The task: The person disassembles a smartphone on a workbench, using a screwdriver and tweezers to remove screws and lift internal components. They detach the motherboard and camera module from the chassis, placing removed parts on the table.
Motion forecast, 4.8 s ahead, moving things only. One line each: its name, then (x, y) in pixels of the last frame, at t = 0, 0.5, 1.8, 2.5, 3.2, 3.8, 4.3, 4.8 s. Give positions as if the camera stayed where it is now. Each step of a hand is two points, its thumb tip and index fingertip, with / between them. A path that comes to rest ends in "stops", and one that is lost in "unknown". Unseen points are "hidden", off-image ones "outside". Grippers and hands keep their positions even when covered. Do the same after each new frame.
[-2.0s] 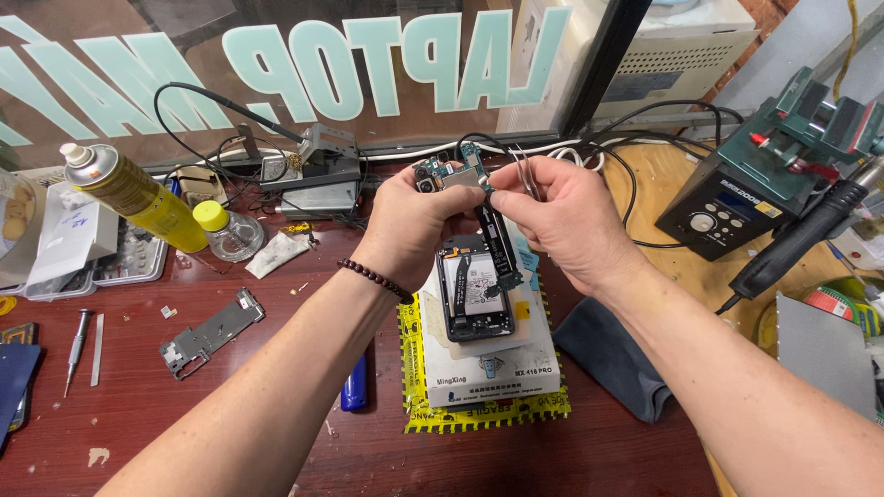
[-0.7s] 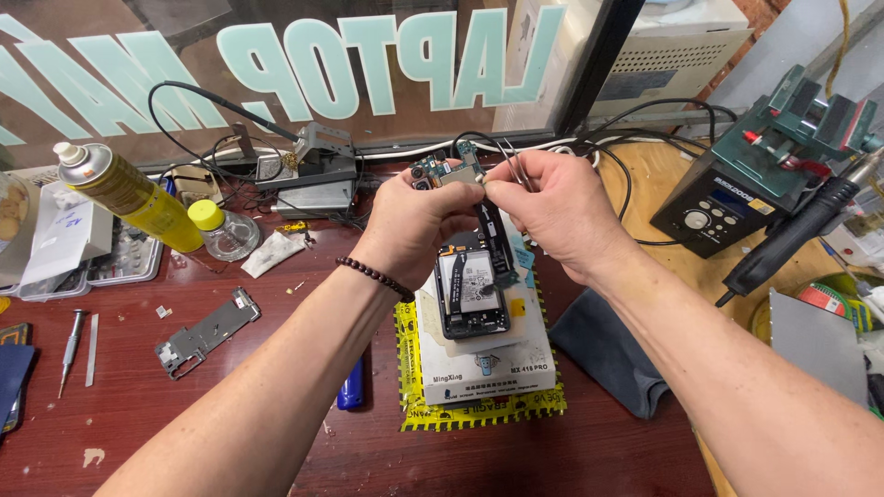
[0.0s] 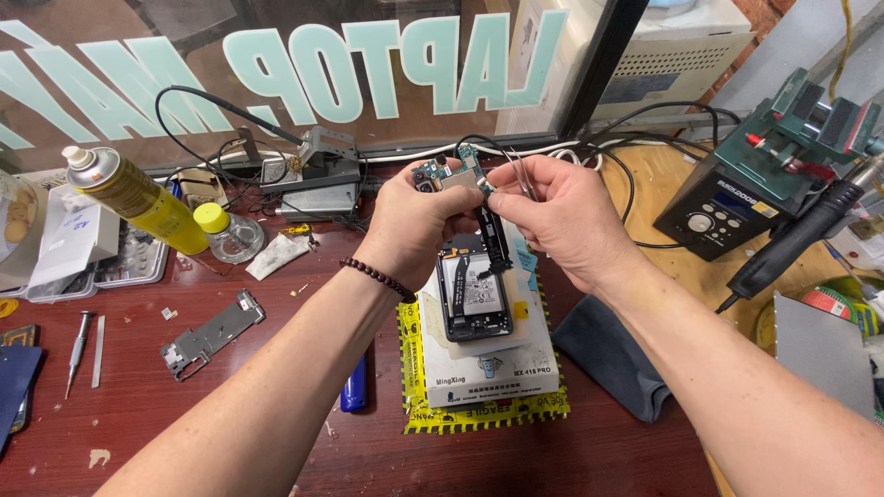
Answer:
phone motherboard with black flex cable: (459, 178) (461, 180) (459, 198) (458, 195) (445, 233) (462, 192) (477, 171) (479, 170)
curved metal tweezers: (524, 177) (524, 180) (514, 192) (527, 181) (501, 251) (512, 186) (523, 224) (523, 224)
left hand: (478, 190)/(464, 165) (481, 197)/(465, 165) (474, 212)/(463, 186) (465, 205)/(460, 186) (448, 241)/(438, 229) (457, 203)/(453, 190) (464, 207)/(486, 167) (461, 214)/(482, 171)
right hand: (494, 201)/(491, 189) (495, 207)/(495, 199) (489, 212)/(490, 216) (498, 203)/(498, 187) (475, 268)/(477, 269) (481, 196)/(489, 198) (498, 207)/(495, 189) (495, 206)/(496, 189)

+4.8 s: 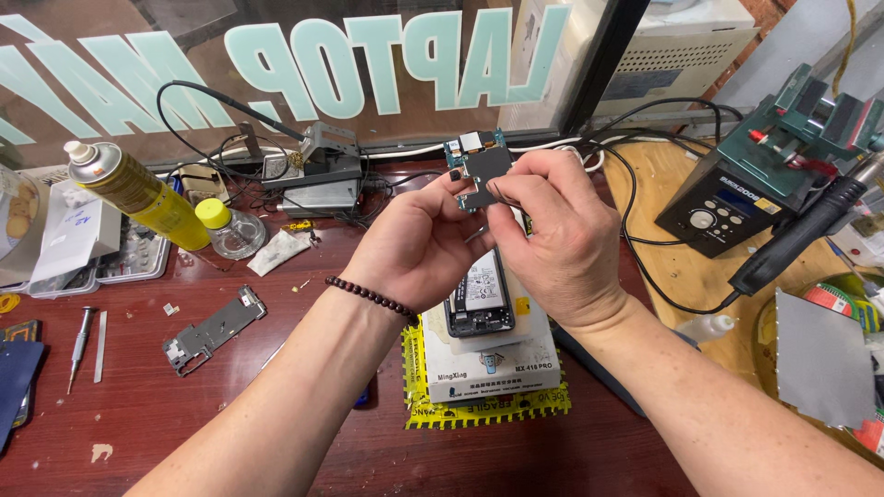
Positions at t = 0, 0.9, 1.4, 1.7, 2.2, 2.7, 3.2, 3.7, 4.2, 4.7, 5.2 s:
phone motherboard with black flex cable: (481, 166) (479, 167) (479, 167) (478, 174) (495, 158) (492, 155) (450, 142) (248, 248) (191, 335) (270, 303) (270, 301)
curved metal tweezers: (525, 220) (524, 216) (524, 217) (523, 217) (565, 151) (540, 191) (516, 131) (517, 217) (491, 242) (513, 224) (577, 215)
left hand: (463, 210)/(484, 167) (464, 196)/(480, 171) (460, 189)/(476, 171) (460, 191)/(469, 178) (472, 188)/(470, 171) (472, 148)/(488, 162) (447, 145)/(464, 151) (238, 245)/(247, 248) (196, 326)/(203, 325) (281, 305)/(278, 296) (263, 302)/(240, 290)
right hand: (497, 201)/(499, 185) (498, 201)/(507, 190) (495, 206)/(503, 190) (497, 206)/(502, 186) (515, 159)/(523, 164) (497, 175)/(514, 173) (472, 130)/(475, 135) (489, 196)/(488, 200) (457, 205)/(462, 214) (485, 206)/(488, 215) (559, 178)/(545, 196)

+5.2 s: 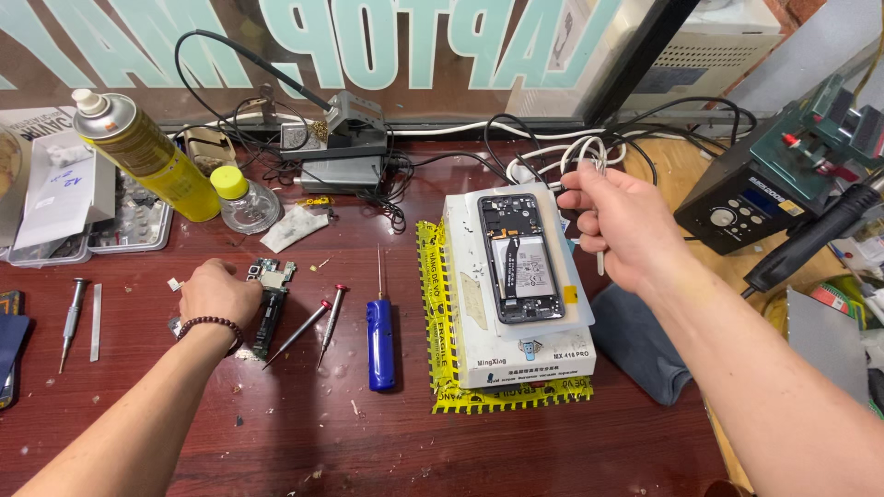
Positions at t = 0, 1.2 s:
curved metal tweezers: (599, 207) (540, 211)
left hand: (259, 280)/(233, 266) (481, 246)/(473, 246)
right hand: (584, 169)/(568, 186) (534, 226)/(523, 222)

